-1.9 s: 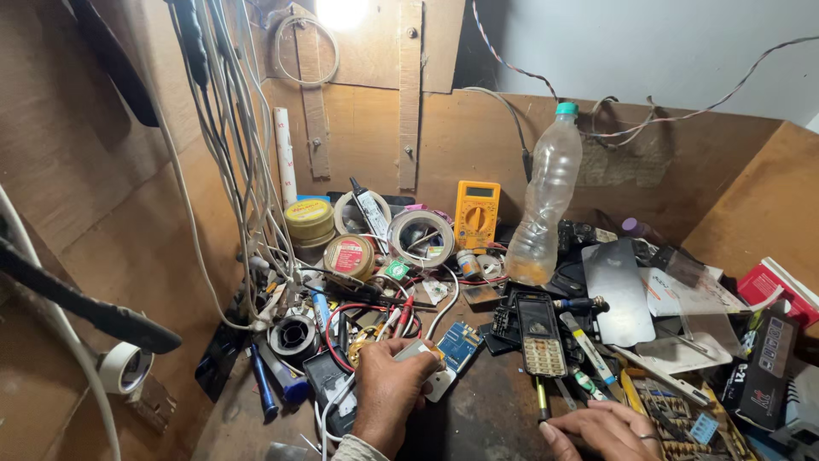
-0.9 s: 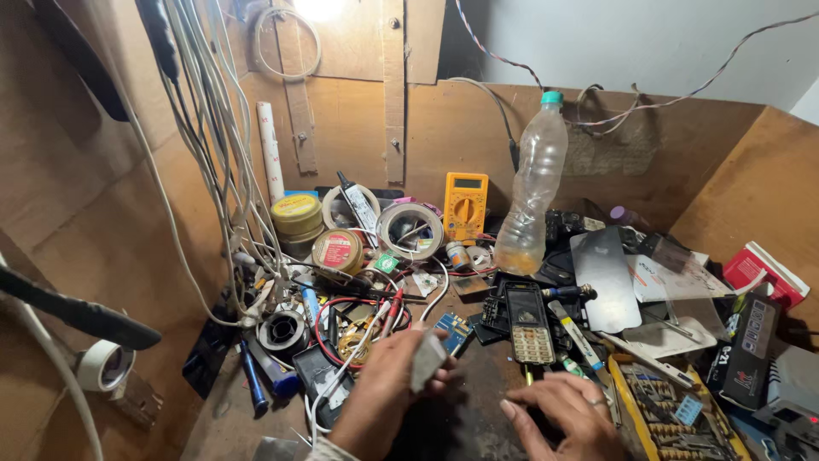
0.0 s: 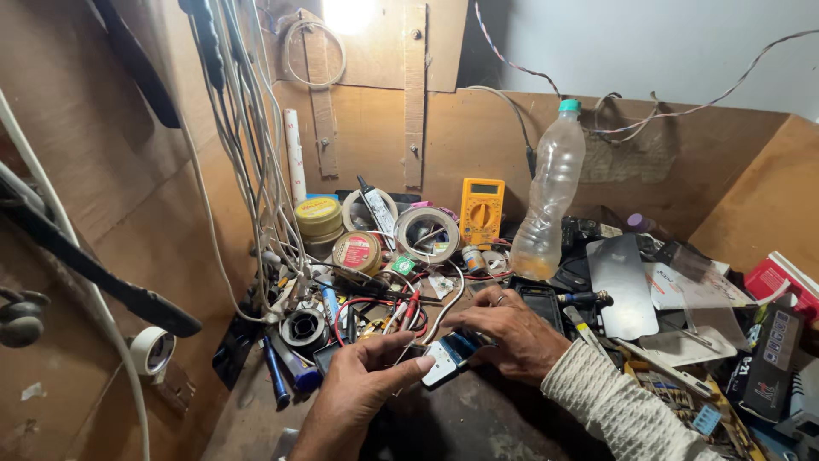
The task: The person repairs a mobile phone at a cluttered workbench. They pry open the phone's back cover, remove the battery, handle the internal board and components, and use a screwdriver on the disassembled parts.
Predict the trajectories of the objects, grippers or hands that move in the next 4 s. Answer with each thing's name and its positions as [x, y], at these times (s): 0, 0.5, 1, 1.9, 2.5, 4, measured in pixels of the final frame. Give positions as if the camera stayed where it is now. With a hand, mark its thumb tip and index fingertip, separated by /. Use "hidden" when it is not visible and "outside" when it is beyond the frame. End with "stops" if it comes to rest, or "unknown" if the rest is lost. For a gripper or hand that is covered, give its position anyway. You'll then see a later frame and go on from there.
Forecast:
blue phone circuit board with white keypad: [449, 356] [511, 315] [523, 319] stops
small silver-backed phone display: [409, 355] [419, 361] [448, 367] [441, 362] [462, 362] [443, 370]
left hand: [426, 364]/[421, 339] [438, 372]/[425, 336] [466, 385]/[450, 333] [452, 377]/[441, 360] [472, 376]/[454, 323] [437, 391]/[446, 358]
right hand: [476, 364]/[444, 323] [535, 331]/[519, 280] [539, 342]/[539, 318] [558, 450]/[557, 433] [532, 399]/[517, 388] [513, 362]/[506, 356]

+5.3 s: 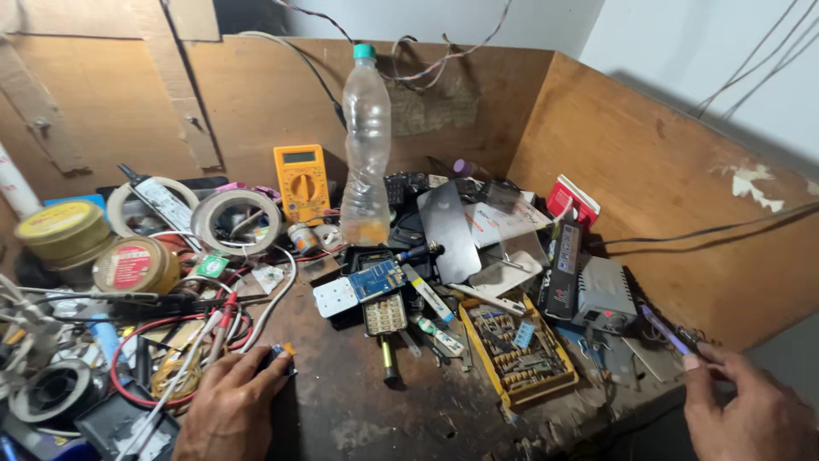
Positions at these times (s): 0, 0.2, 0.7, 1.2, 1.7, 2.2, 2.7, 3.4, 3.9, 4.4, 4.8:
small silver-backed phone display: [278, 360] [279, 359] [281, 363] [281, 362] [293, 361] stops
purple-handled soldering iron: [673, 339] [663, 333] [672, 340] [687, 337] [498, 330] [401, 356] stops
left hand: [274, 385]/[288, 353] [267, 390]/[289, 351] [273, 393]/[290, 356] [266, 398]/[293, 354] [281, 400]/[297, 356] [294, 401]/[303, 356] [300, 395]/[304, 355] [296, 403]/[302, 354] stops
right hand: [701, 364]/[710, 354] [697, 354]/[676, 330] [651, 343]/[659, 319] [658, 329]/[665, 320] [506, 314]/[511, 300] [387, 356]/[389, 345] [387, 362]/[388, 353] [387, 361]/[389, 351] [388, 362]/[389, 353] [386, 360]/[386, 350] [383, 360]/[384, 348]

